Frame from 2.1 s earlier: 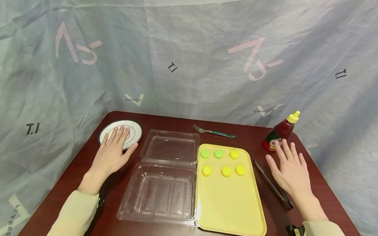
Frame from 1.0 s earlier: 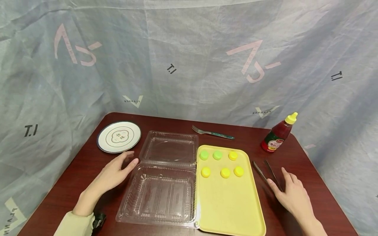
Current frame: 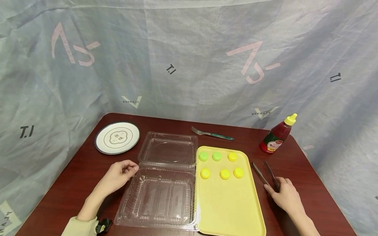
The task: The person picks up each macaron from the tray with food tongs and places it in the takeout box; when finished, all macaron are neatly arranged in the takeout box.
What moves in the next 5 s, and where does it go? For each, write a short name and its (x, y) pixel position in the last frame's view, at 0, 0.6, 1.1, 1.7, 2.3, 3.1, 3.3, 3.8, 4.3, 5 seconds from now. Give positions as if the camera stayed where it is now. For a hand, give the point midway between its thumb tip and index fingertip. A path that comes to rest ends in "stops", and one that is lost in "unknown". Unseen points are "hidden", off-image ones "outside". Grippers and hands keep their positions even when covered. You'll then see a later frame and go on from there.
metal food tongs: (270, 180) (270, 180) (273, 176) (265, 175) (258, 178) (255, 178) (255, 178) (255, 178) (254, 176) (243, 167)
yellow macaron: (238, 173) (238, 173) (238, 173) (238, 173) (238, 173) (238, 173) (238, 173) (238, 172) (238, 171) (228, 163)
right hand: (272, 182) (273, 182) (277, 178) (266, 177) (261, 180) (257, 181) (258, 182) (257, 182) (257, 179) (248, 174)

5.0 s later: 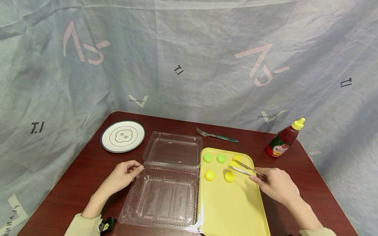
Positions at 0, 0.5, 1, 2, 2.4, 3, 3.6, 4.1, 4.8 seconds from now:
metal food tongs: (250, 171) (236, 166) (220, 163) (187, 173) (179, 178) (170, 185) (170, 185) (173, 183) (195, 170)
yellow macaron: (233, 165) (219, 160) (202, 158) (168, 171) (161, 178) (153, 186) stops
right hand: (253, 177) (239, 169) (223, 168) (190, 173) (182, 179) (176, 188) (175, 187) (177, 183) (199, 172)

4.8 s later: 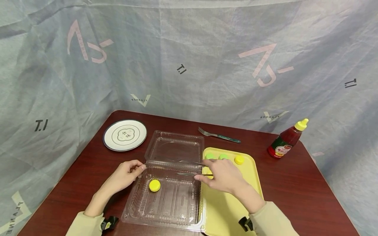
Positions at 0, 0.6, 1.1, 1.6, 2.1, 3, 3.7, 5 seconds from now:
metal food tongs: (197, 170) (233, 166) (245, 172) (251, 177) (250, 178) (250, 179) (251, 178) (229, 166)
yellow macaron: (231, 177) (231, 177) (231, 177) (231, 177) (231, 177) (231, 177) (231, 176) (209, 165)
right hand: (201, 172) (237, 170) (249, 177) (256, 184) (254, 184) (255, 185) (256, 185) (239, 172)

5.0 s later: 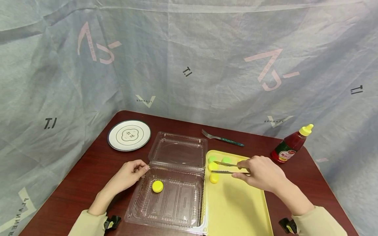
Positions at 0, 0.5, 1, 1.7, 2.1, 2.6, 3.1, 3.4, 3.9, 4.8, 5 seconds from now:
metal food tongs: (233, 169) (219, 170) (206, 177) (189, 187) (181, 192) (175, 198) (173, 200) (172, 200) (173, 200) (177, 195) (180, 193)
yellow macaron: (213, 167) (199, 169) (186, 178) (169, 190) (162, 198) (155, 204) (154, 205) stops
right hand: (243, 176) (229, 176) (213, 183) (198, 191) (188, 196) (180, 200) (179, 202) (177, 202) (179, 203) (183, 198) (185, 194)

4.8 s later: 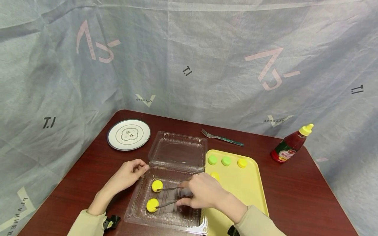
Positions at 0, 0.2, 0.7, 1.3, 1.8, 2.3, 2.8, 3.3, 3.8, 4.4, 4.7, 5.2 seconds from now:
metal food tongs: (177, 195) (180, 193) (193, 180) (214, 170) (235, 165) (249, 163) (256, 165) stops
right hand: (183, 198) (185, 194) (199, 185) (219, 175) (238, 170) (253, 170) (259, 169) (262, 170) stops

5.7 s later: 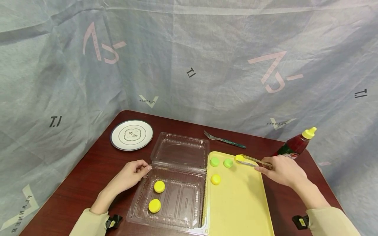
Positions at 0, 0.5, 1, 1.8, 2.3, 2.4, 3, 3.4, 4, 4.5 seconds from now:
metal food tongs: (257, 163) (245, 163) (232, 166) (211, 176) (202, 182) (200, 182) (194, 185) stops
yellow macaron: (240, 159) (227, 160) (213, 163) (192, 176) (183, 183) (182, 184) (177, 187) stops
right hand: (260, 167) (248, 167) (238, 173) (218, 182) (208, 186) (206, 187) (202, 190) stops

